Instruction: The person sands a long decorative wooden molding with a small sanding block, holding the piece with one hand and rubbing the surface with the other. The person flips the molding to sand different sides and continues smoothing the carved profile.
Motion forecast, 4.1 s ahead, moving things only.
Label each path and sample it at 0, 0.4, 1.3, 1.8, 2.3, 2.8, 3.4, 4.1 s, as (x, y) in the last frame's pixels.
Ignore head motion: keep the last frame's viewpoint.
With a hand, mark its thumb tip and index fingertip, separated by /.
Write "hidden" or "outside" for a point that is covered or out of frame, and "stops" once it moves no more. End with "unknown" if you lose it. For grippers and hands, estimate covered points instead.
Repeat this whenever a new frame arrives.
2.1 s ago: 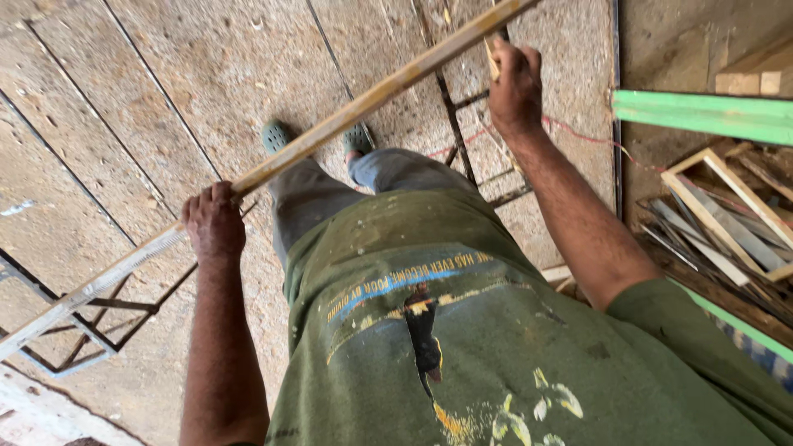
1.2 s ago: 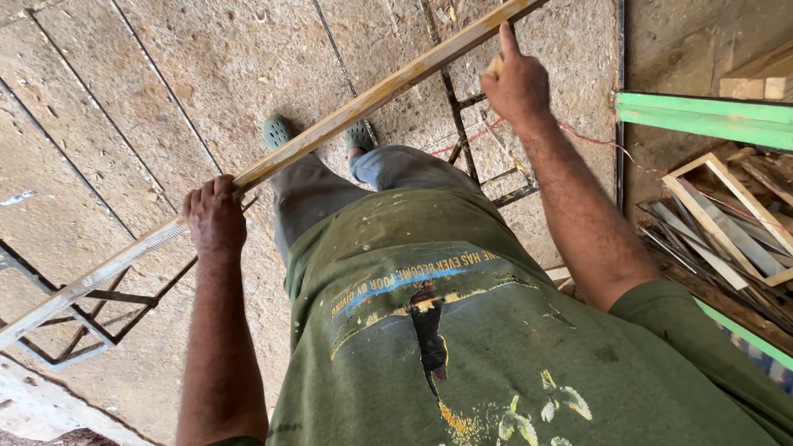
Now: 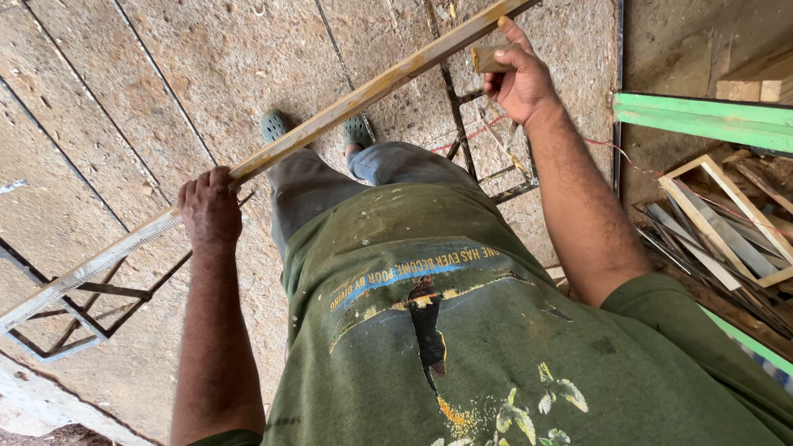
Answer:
long carved wooden molding: (280, 149) (284, 149) (285, 153) (285, 155) (293, 147) (273, 153) (287, 145) (326, 123)
small sanding block: (491, 58) (470, 82) (499, 12) (445, 81) (413, 97) (370, 118) (361, 127) (315, 135)
left hand: (233, 181)/(231, 174) (234, 183)/(232, 175) (235, 187)/(235, 180) (240, 191)/(236, 183) (302, 164)/(276, 139) (374, 134)/(370, 115) (365, 143)/(355, 128) (316, 150)/(307, 143)
right hand: (499, 59)/(506, 22) (476, 77)/(496, 22) (503, 9)/outside (443, 83)/(451, 64) (417, 95)/(427, 70) (372, 129)/(370, 79) (429, 91)/(424, 74) (500, 49)/(517, 9)

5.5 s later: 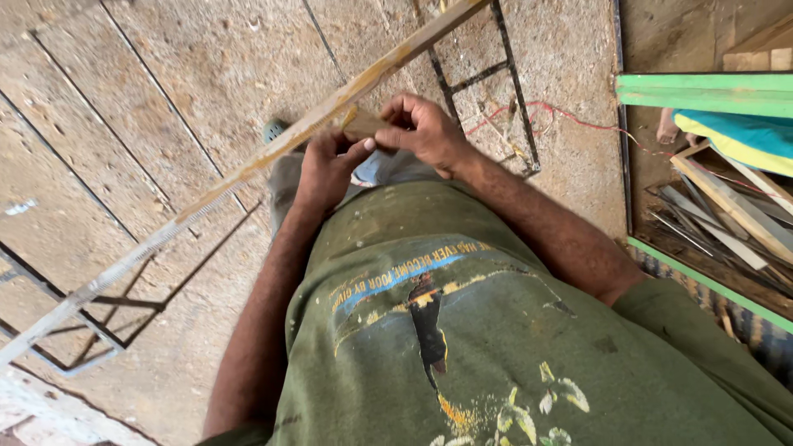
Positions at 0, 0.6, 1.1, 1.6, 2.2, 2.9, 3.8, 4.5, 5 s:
long carved wooden molding: (295, 134) (280, 139) (280, 139) (279, 139) (278, 139) (280, 144) (276, 154) (295, 129) (294, 129)
small sanding block: (365, 126) (455, 52) (516, 1) (503, 0) outside (496, 12) (362, 135) (436, 126) (440, 121)
left hand: (369, 143)/(367, 144) (236, 179)/(213, 155) (230, 178)/(217, 158) (231, 177)/(224, 157) (233, 174)/(224, 159) (234, 178)/(227, 163) (242, 191)/(228, 171) (251, 191)/(237, 178) (252, 186)/(241, 177)

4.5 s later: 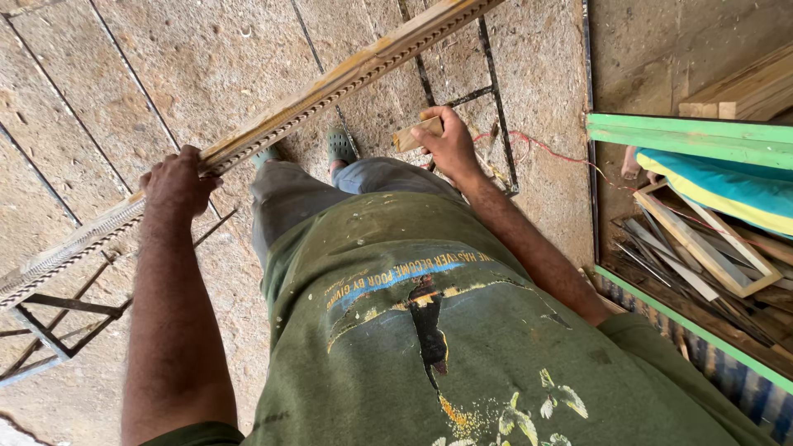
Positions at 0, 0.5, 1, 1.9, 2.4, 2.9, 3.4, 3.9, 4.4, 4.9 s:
long carved wooden molding: (273, 124) (272, 124) (263, 120) (291, 202) (287, 220) (284, 215) (293, 218) (287, 218) stops
small sanding block: (415, 135) (420, 130) (425, 137) (385, 178) (378, 177) (363, 177) (341, 201) stops
left hand: (219, 182)/(206, 166) (222, 176)/(210, 165) (214, 175)/(203, 158) (401, 203)/(399, 172) (396, 192)/(388, 166) (369, 199)/(354, 166) (353, 218)/(333, 189) stops
right hand: (417, 129)/(423, 116) (418, 126)/(426, 114) (427, 132)/(435, 119) (407, 179)/(401, 169) (384, 187)/(384, 158) (375, 195)/(373, 183) (485, 148)/(479, 128) (467, 143)/(463, 127) (475, 128)/(478, 124) (464, 132)/(474, 116)

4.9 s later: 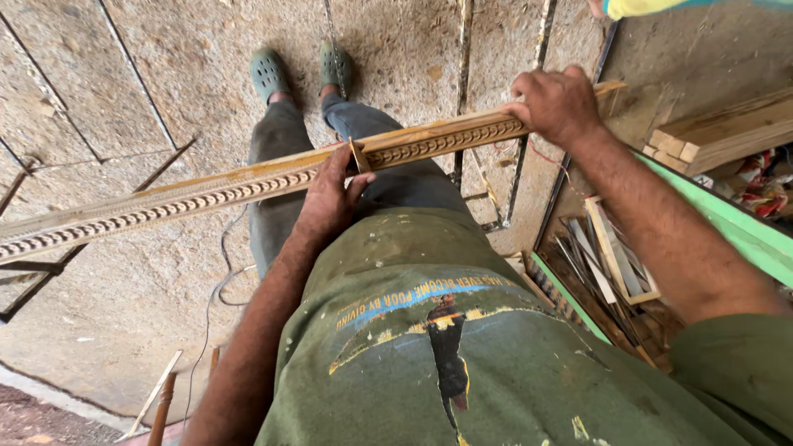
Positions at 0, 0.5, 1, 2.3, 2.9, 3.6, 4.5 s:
long carved wooden molding: (297, 171) (297, 166) (297, 168) (313, 166) (316, 161) (313, 159) (318, 162)
small sanding block: (358, 156) (358, 151) (353, 151) (422, 141) (384, 153) (385, 149) (423, 146)
left hand: (372, 175)/(354, 142) (370, 172)/(350, 139) (366, 172)/(349, 142) (430, 165)/(423, 125) (393, 177)/(380, 140) (395, 174)/(381, 137) (432, 175)/(436, 135)
right hand: (507, 106)/(524, 90) (549, 94)/(550, 86) (520, 114)/(519, 103) (429, 158)/(427, 135) (595, 110)/(584, 90) (590, 106)/(572, 88) (465, 148)/(453, 127)

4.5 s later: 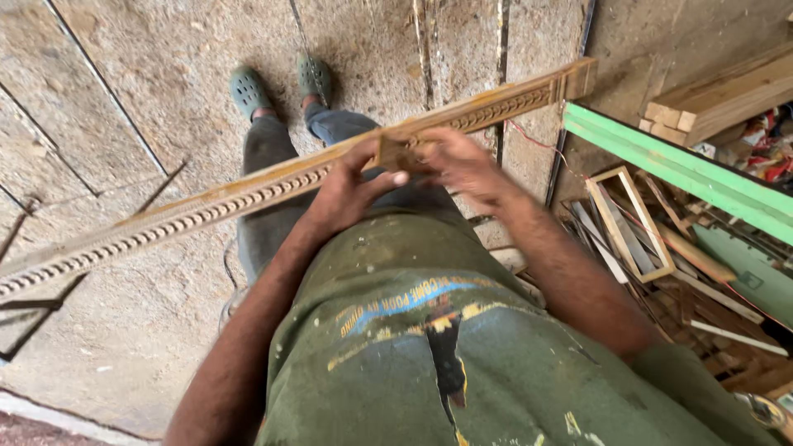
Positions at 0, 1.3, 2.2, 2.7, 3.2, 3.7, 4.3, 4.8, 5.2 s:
long carved wooden molding: (287, 180) (283, 178) (280, 184) (259, 178) (238, 182) (270, 168) (257, 174) (260, 171) (265, 168)
small sanding block: (392, 154) (537, 73) (552, 67) (514, 70) (330, 124) (430, 109) (360, 121) (442, 88) (372, 102)
left hand: (401, 181)/(401, 142) (323, 187)/(317, 177) (322, 188)/(316, 177) (335, 192)/(338, 173) (343, 198)/(345, 176) (252, 174)/(212, 179) (269, 168)/(225, 175) (275, 172)/(242, 179) (281, 170)/(247, 177)
right hand: (432, 152)/(422, 133) (524, 79)/(536, 61) (543, 69)/(554, 48) (505, 77)/(517, 56) (336, 129)/(342, 112) (429, 108)/(429, 95) (362, 121)/(364, 109) (440, 93)/(443, 77) (368, 104)/(376, 90)

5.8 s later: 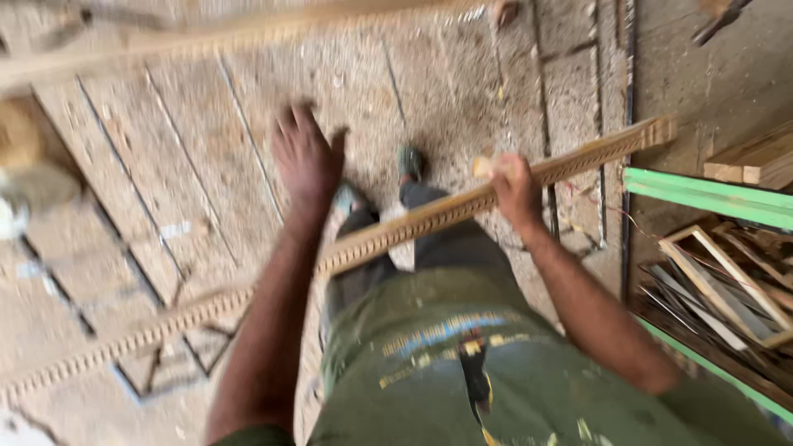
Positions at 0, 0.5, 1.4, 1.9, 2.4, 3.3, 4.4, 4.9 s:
long carved wooden molding: (341, 254) (372, 219) stops
small sanding block: (486, 166) (595, 69) (571, 71) (567, 66) stops
long carved wooden molding: (211, 40) outside (285, 1) outside outside outside outside outside
left hand: (344, 137)/(313, 111) (316, 10)/outside outside outside outside outside outside outside
right hand: (493, 170)/(502, 156) (594, 83)/(604, 63) (578, 65)/(574, 73) (578, 71)/(571, 69) (584, 61)/(576, 63) (578, 69)/(569, 68) stops

